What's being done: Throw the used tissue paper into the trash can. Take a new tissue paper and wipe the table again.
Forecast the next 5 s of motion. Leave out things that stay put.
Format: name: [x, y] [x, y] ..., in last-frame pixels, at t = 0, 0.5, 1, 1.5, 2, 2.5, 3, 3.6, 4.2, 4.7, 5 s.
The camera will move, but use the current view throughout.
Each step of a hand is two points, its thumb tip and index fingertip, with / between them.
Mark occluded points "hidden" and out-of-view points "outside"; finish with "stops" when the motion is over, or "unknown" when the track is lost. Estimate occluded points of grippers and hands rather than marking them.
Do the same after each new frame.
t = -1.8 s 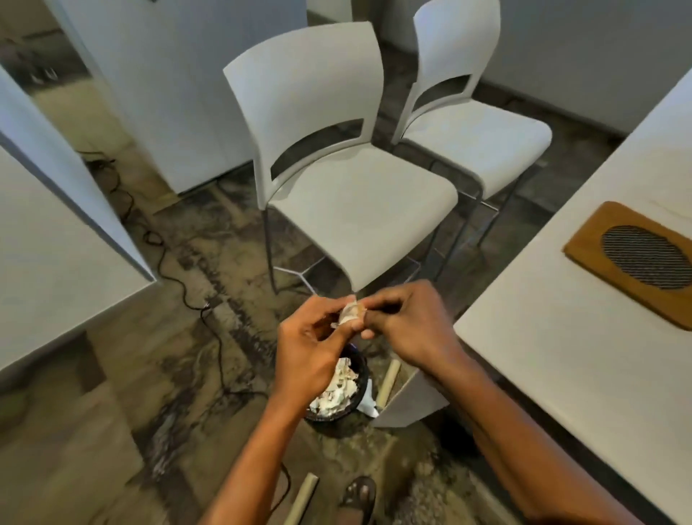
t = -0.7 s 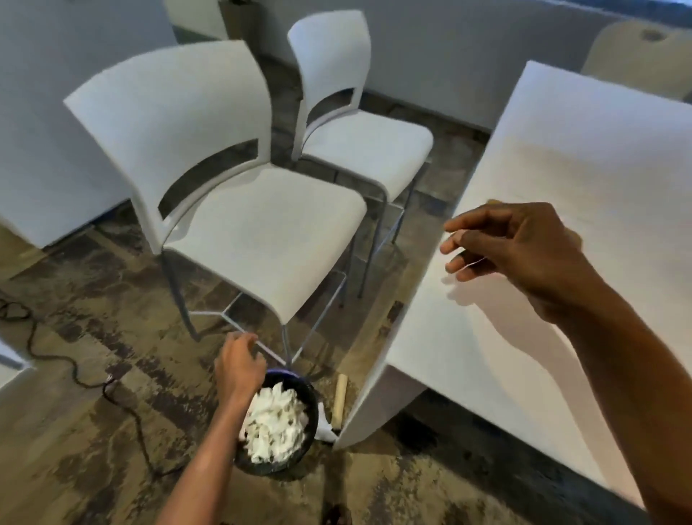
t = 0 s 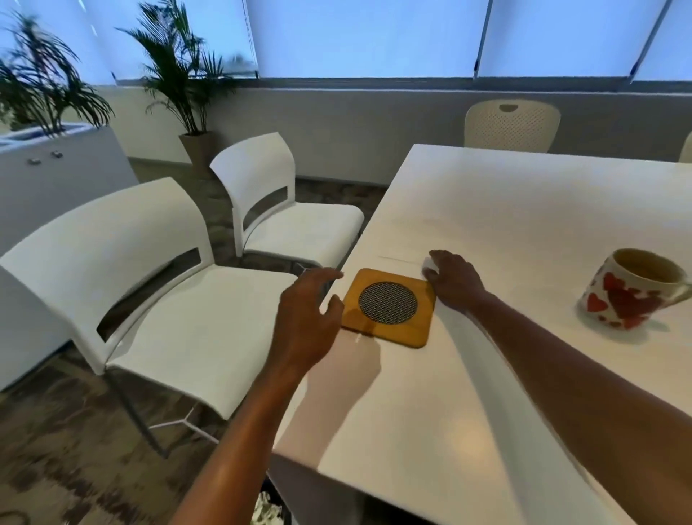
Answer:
white tissue paper: [403, 250] [405, 247] [501, 203] [536, 273] [510, 251] [546, 282] [572, 303] [648, 293] [541, 343] [526, 369] [544, 332]
left hand: [335, 295]/[340, 272] [399, 287]/[408, 272] [451, 219]/[444, 235] [504, 266]/[491, 255] [517, 250]/[508, 251] [541, 285]/[537, 271] [524, 300]/[553, 283] [529, 322]/[539, 272] [498, 340]/[493, 309] [492, 338]/[492, 308] [490, 339]/[492, 308]
right hand: [426, 269]/[433, 254] [441, 262]/[438, 259] [563, 200]/[547, 208] [595, 249]/[591, 252] [510, 286]/[515, 285] [566, 288]/[571, 274] [605, 281]/[599, 268] [659, 297]/[668, 267] [540, 339]/[541, 335] [529, 387]/[524, 347] [550, 345]/[539, 317]

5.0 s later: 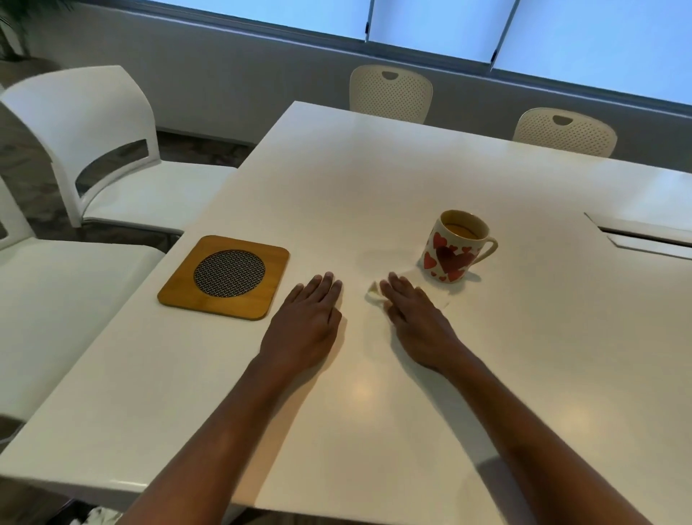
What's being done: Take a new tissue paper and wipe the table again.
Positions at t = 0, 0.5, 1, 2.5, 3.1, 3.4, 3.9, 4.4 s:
white tissue paper: [383, 291] [422, 336] [397, 353] [358, 355] [440, 297] [383, 297] [432, 322] [347, 373]
right hand: [387, 302]/[382, 277] [435, 349]/[418, 318] [417, 365]/[396, 333] [367, 363]/[346, 339] [454, 310]/[443, 297] [393, 304]/[379, 286] [447, 335]/[427, 314] [362, 369]/[355, 385]

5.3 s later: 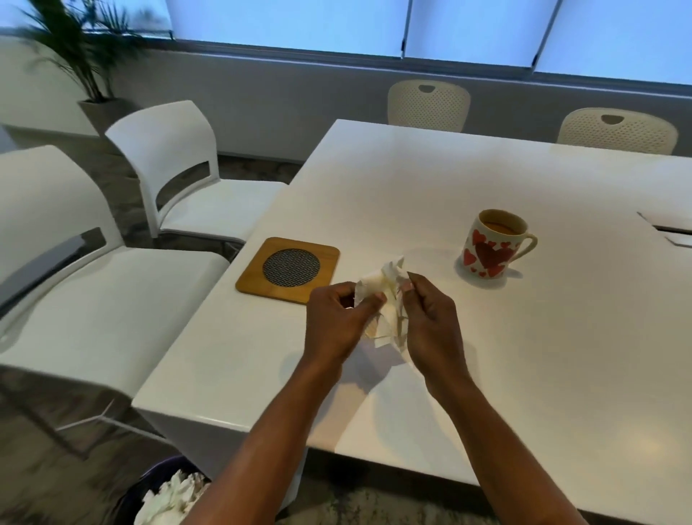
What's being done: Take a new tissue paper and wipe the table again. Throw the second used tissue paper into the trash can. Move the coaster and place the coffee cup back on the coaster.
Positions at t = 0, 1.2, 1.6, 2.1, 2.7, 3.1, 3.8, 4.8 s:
white tissue paper: [385, 303] [139, 365] [38, 414] [14, 465] [81, 496] hidden hidden hidden
square wooden coaster with mesh center: [290, 268] [290, 268] [290, 268] [290, 268] [290, 268] [290, 268] [290, 268] [357, 282]
left hand: [385, 292]/[387, 293] [120, 380]/[127, 344] [30, 432]/[32, 398] outside/[16, 452] [77, 496]/[80, 505] [110, 477]/[108, 485] [202, 262]/[212, 262] [325, 267]/[324, 273]
right hand: [403, 281]/[388, 276] [147, 340]/[137, 338] [32, 415]/[31, 405] [26, 453]/[15, 465] outside [6, 415]/outside [340, 277]/[342, 268] [394, 274]/[399, 281]

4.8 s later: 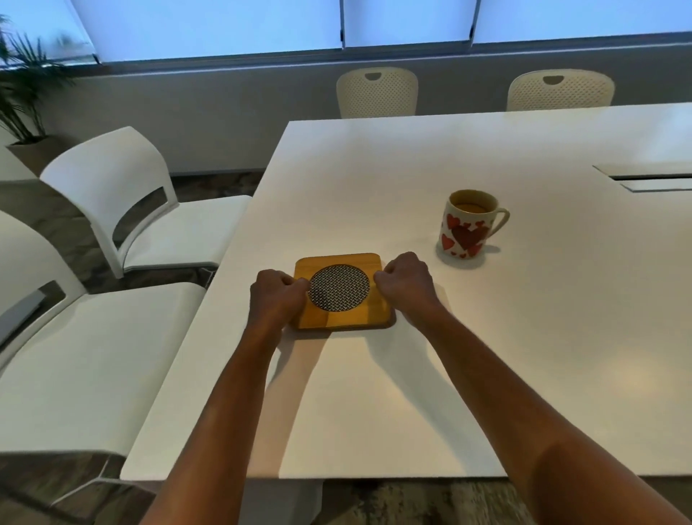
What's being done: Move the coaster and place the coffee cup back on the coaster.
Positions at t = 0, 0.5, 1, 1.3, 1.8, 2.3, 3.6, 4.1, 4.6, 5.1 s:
square wooden coaster with mesh center: [339, 289] [410, 296] [410, 304] [410, 304] [409, 303] [410, 308] stops
white coffee mug with red hearts: [468, 224] [468, 224] [468, 224] [468, 224] [468, 224] [468, 224] [459, 216] [419, 233] [410, 268] [414, 280]
left hand: [304, 281]/[303, 287] [376, 285]/[369, 294] [377, 299]/[370, 307] [372, 298]/[374, 303] [366, 299]/[369, 294] [350, 281]/[352, 276] [462, 224]/[448, 193] [423, 239]/[411, 205] [411, 278]/[400, 237] [418, 294]/[404, 248]
right hand: [376, 274]/[382, 280] [451, 285]/[451, 291] [452, 293]/[451, 299] [450, 293]/[450, 297] [457, 291]/[450, 297] [484, 269]/[474, 270] [496, 207]/[490, 210] [461, 222]/[457, 224] [451, 258]/[447, 260] [454, 271]/[447, 273]

